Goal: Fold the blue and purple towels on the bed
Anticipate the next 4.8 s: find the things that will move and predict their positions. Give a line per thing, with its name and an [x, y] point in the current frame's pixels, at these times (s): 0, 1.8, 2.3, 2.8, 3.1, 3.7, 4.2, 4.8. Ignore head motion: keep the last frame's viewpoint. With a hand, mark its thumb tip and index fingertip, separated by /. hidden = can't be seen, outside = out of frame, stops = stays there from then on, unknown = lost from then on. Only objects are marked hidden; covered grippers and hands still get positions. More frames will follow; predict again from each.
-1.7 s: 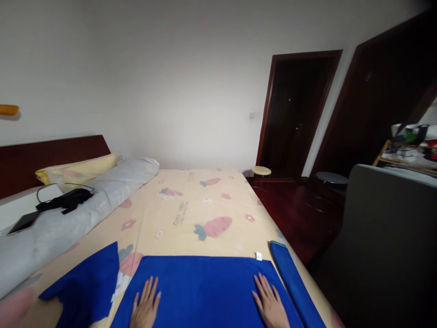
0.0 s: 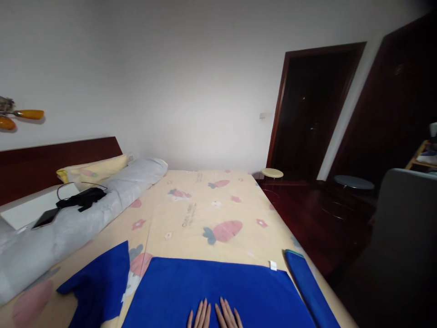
blue towel: [212, 292] [221, 300] [218, 303] [212, 297] [212, 265] [212, 257] [207, 265] [208, 264]
left hand: [211, 322]/[210, 298] [215, 267]/[216, 258] [218, 258]/[215, 255] [195, 234]/[195, 232] [171, 228]/[173, 223] [163, 224]/[165, 223] [162, 232]/[162, 228] [163, 229]/[161, 233]

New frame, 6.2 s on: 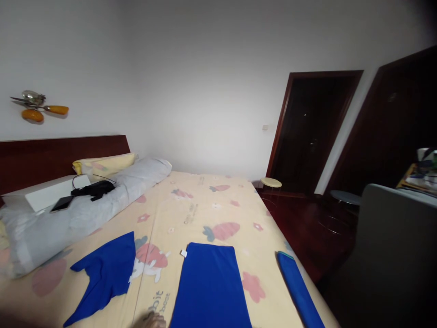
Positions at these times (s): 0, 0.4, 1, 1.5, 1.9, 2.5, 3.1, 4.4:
blue towel: [212, 288] [211, 289] [212, 292] [212, 290] [212, 291] [211, 283] [211, 277] [209, 272]

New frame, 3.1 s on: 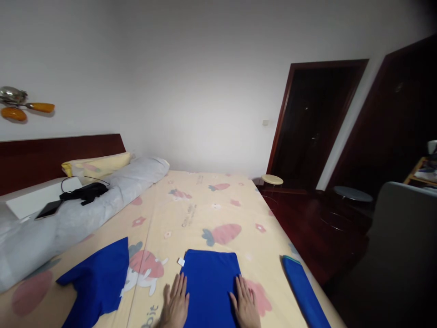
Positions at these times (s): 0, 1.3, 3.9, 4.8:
blue towel: [210, 290] [208, 283] [211, 313] [212, 313]
left hand: [186, 294]/[189, 276] [199, 277]/[199, 261] outside unknown
right hand: [229, 294]/[234, 279] [216, 285]/[212, 266] outside outside

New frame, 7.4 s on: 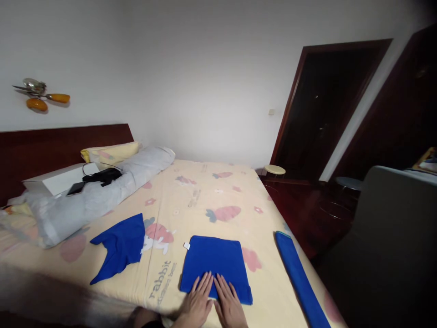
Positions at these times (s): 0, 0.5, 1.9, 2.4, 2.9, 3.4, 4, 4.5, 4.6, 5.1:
blue towel: [216, 264] [215, 267] [216, 266] [215, 270] [215, 275] [215, 271] [214, 274] [214, 276] [213, 272] [212, 271]
left hand: [209, 300]/[216, 277] [190, 294]/[195, 272] [208, 300]/[217, 275] [189, 293]/[198, 271] [182, 279]/[188, 272] [203, 295]/[215, 268] [187, 290]/[198, 266] [182, 273]/[187, 265] [183, 267]/[187, 259] [203, 287]/[210, 259]
right hand: [215, 300]/[213, 278] [241, 303]/[241, 282] [216, 296]/[215, 276] [239, 298]/[237, 276] [248, 292]/[243, 288] [213, 293]/[212, 272] [244, 294]/[237, 272] [244, 276]/[242, 270] [244, 272]/[243, 267] [219, 284]/[213, 262]

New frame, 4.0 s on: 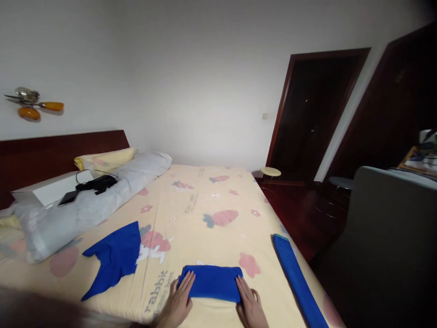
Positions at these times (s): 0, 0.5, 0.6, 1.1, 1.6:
left hand: [185, 301]/[195, 275] [180, 283]/[185, 275] [180, 277]/[184, 268] [201, 297]/[208, 267] [187, 290]/[190, 267]
right hand: [244, 303]/[236, 280] [243, 284]/[241, 276] [243, 279]/[242, 273] [218, 293]/[211, 270] [238, 291]/[229, 270]

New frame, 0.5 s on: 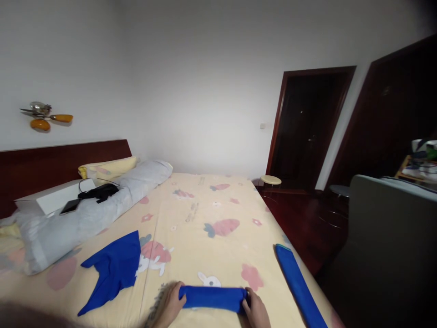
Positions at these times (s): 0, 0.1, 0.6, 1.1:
left hand: [180, 297]/[185, 288] [180, 290]/[184, 280] [202, 312]/[209, 279] [187, 304]/[190, 279]
right hand: [245, 297]/[243, 289] [245, 292]/[244, 286] [219, 308]/[212, 282] [240, 306]/[231, 282]

